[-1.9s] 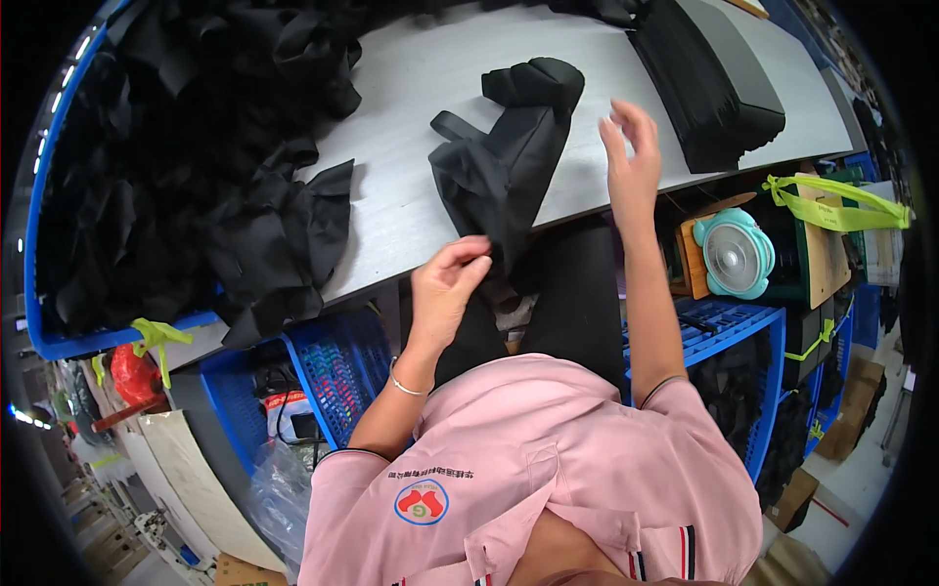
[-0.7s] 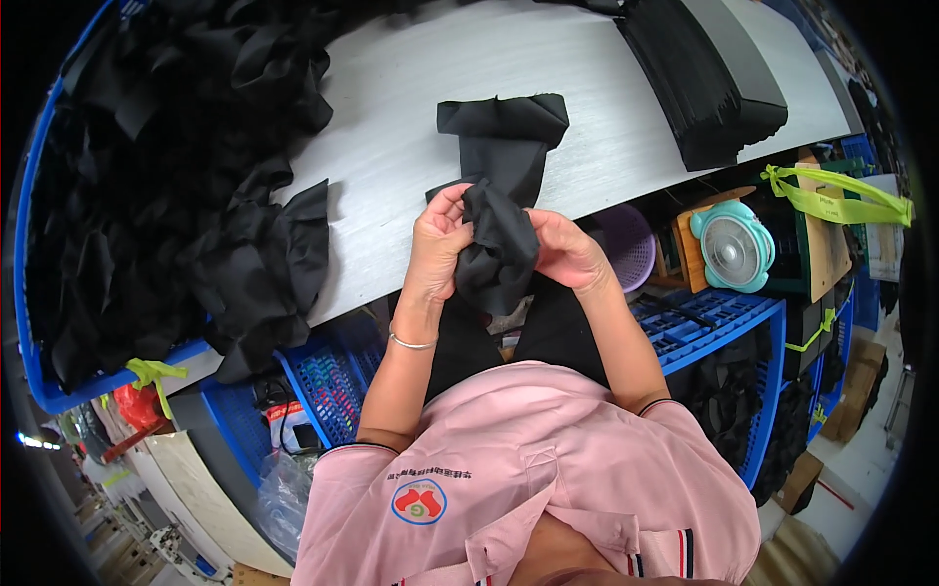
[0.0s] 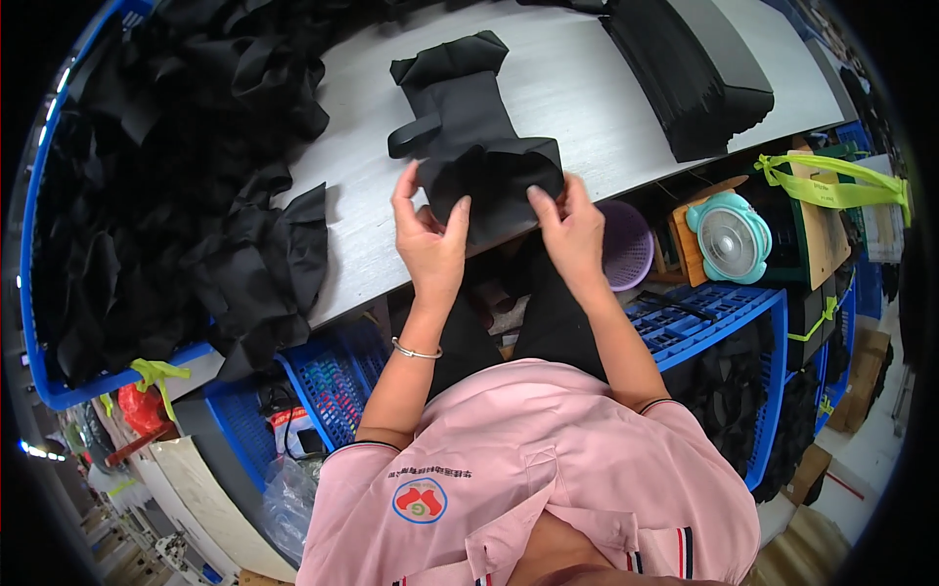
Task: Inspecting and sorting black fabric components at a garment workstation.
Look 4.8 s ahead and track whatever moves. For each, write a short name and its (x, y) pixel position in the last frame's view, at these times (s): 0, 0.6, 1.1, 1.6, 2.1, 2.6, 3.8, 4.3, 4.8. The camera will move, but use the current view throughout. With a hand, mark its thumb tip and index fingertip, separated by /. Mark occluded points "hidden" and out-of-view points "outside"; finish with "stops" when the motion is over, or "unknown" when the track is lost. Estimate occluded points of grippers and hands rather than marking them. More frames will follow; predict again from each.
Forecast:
black fabric sleeve with strap loop: (472, 144) (458, 133) (458, 133) (458, 133) (458, 133) (444, 121) (560, 182) (559, 186) (552, 182)
dark grey foam insert sheet: (722, 44) (722, 44) (707, 36) (598, 258) (570, 282) (522, 266) hidden hidden hidden
left hand: (463, 200)/(418, 165) (419, 201)/(367, 174) (475, 252)/(471, 221) (567, 271)/(601, 277) (585, 285)/(589, 259) (449, 207)/(446, 169) (529, 266)/(518, 215) (536, 282)/(547, 236) (523, 287)/(517, 227)
right hand: (537, 190)/(549, 186) (683, 60)/(720, 47) (698, 78)/(709, 89) (586, 327)/(591, 317) (595, 339)/(613, 309) (566, 291)/(564, 259) (588, 208)/(563, 191) (594, 211)/(565, 199) (581, 211)/(552, 192)

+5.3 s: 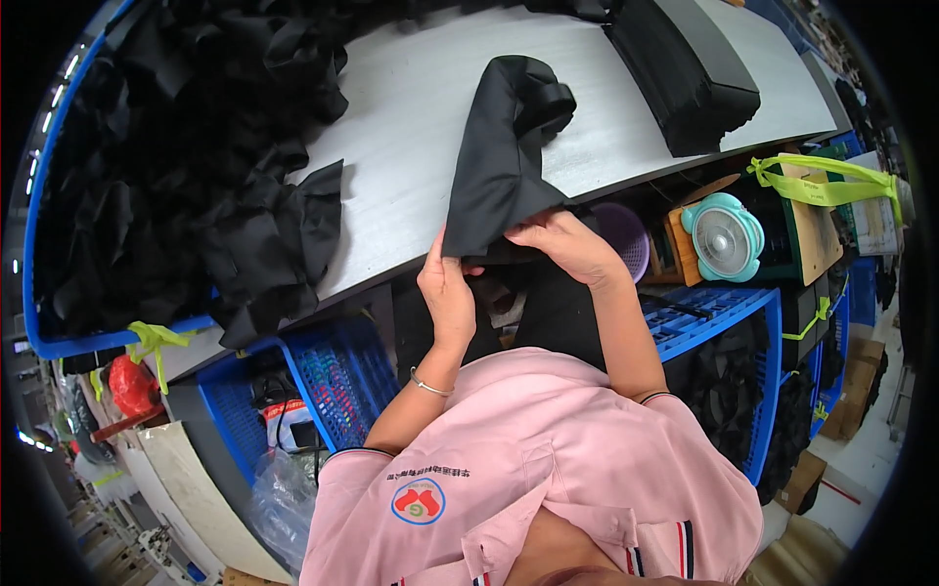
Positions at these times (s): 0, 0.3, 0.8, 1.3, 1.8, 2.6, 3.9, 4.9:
black fabric sleeve with strap loop: (502, 158) (530, 150) (520, 151) (512, 169) (499, 233) (539, 255) (536, 268) hidden
left hand: (463, 245)/(460, 217) (504, 247)/(516, 240) (514, 258)/(519, 255) (479, 273)/(476, 275) (483, 267)/(470, 242) (495, 275)/(501, 260) (503, 263)/(513, 260) (611, 386)/(612, 387)
right hand: (508, 230)/(500, 199) (496, 236)/(490, 199) (494, 227)/(496, 209) (500, 246)/(505, 231) (580, 263)/(581, 256) (571, 260)/(565, 244) (554, 282)/(552, 272) (761, 315)/(765, 310)

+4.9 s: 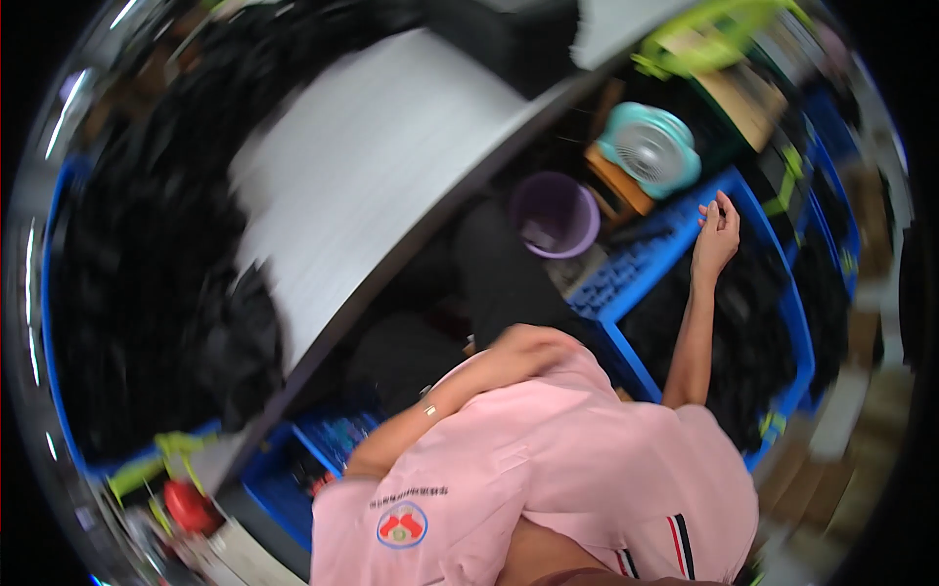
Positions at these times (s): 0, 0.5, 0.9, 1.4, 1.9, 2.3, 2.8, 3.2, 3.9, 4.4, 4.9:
black fabric sleeve: (249, 330) (249, 330) (248, 328) (288, 244) (343, 198) (356, 208) (424, 218) (424, 215) (352, 254) (373, 284) (449, 316)
left hand: (567, 353)/(574, 353) (606, 379)/(621, 365) (402, 345)/(393, 332) (275, 326)/(256, 317) (397, 233)/(357, 206) (440, 240)/(431, 228) (484, 301)/(484, 301) (495, 300)/(482, 270) (290, 208)/(306, 207) (333, 239)/(347, 232) (415, 315)/(429, 305)
right hand: (717, 205)/(720, 197) (302, 146)/(287, 140) (305, 320)/(289, 319) (325, 217)/(328, 208) (422, 226)/(422, 217) (440, 260)/(430, 248) (390, 174)/(380, 168) (408, 145)/(393, 133) (400, 312)/(399, 311) (388, 240)/(389, 224) (377, 305)/(381, 315)

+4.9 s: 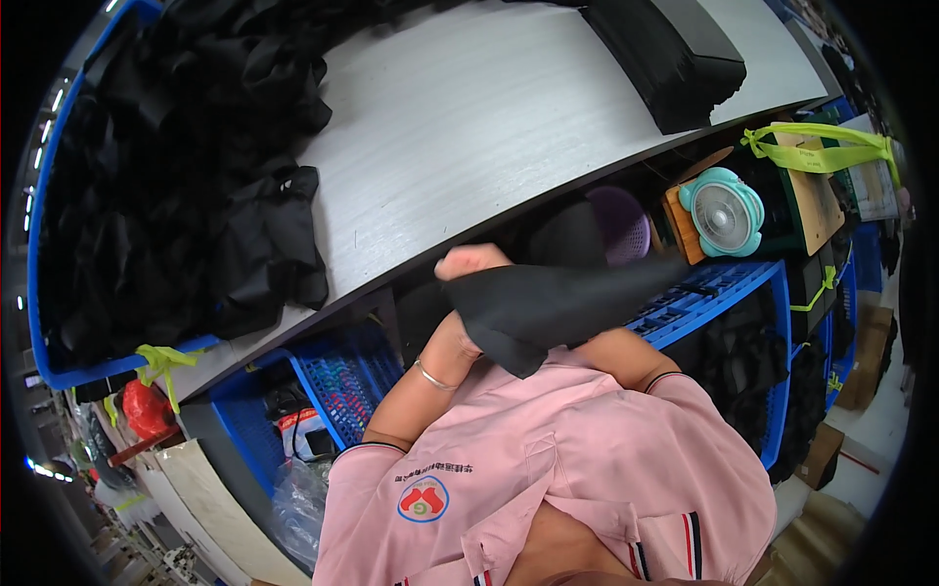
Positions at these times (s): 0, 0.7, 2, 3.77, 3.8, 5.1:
black fabric sleeve: (543, 305) (468, 297) (476, 290) (436, 212) (435, 205) (492, 157)
left hand: (503, 291)/(520, 286) (490, 237)/(455, 182) (483, 264)/(491, 242) (393, 250)/(421, 226) (405, 244)/(431, 220) (479, 194)/(484, 166)
right hand: (454, 265)/(452, 275) (521, 242)/(521, 236) (533, 196)/(515, 211) (539, 225)/(546, 210) (537, 193)/(543, 179) (556, 183)/(503, 175)

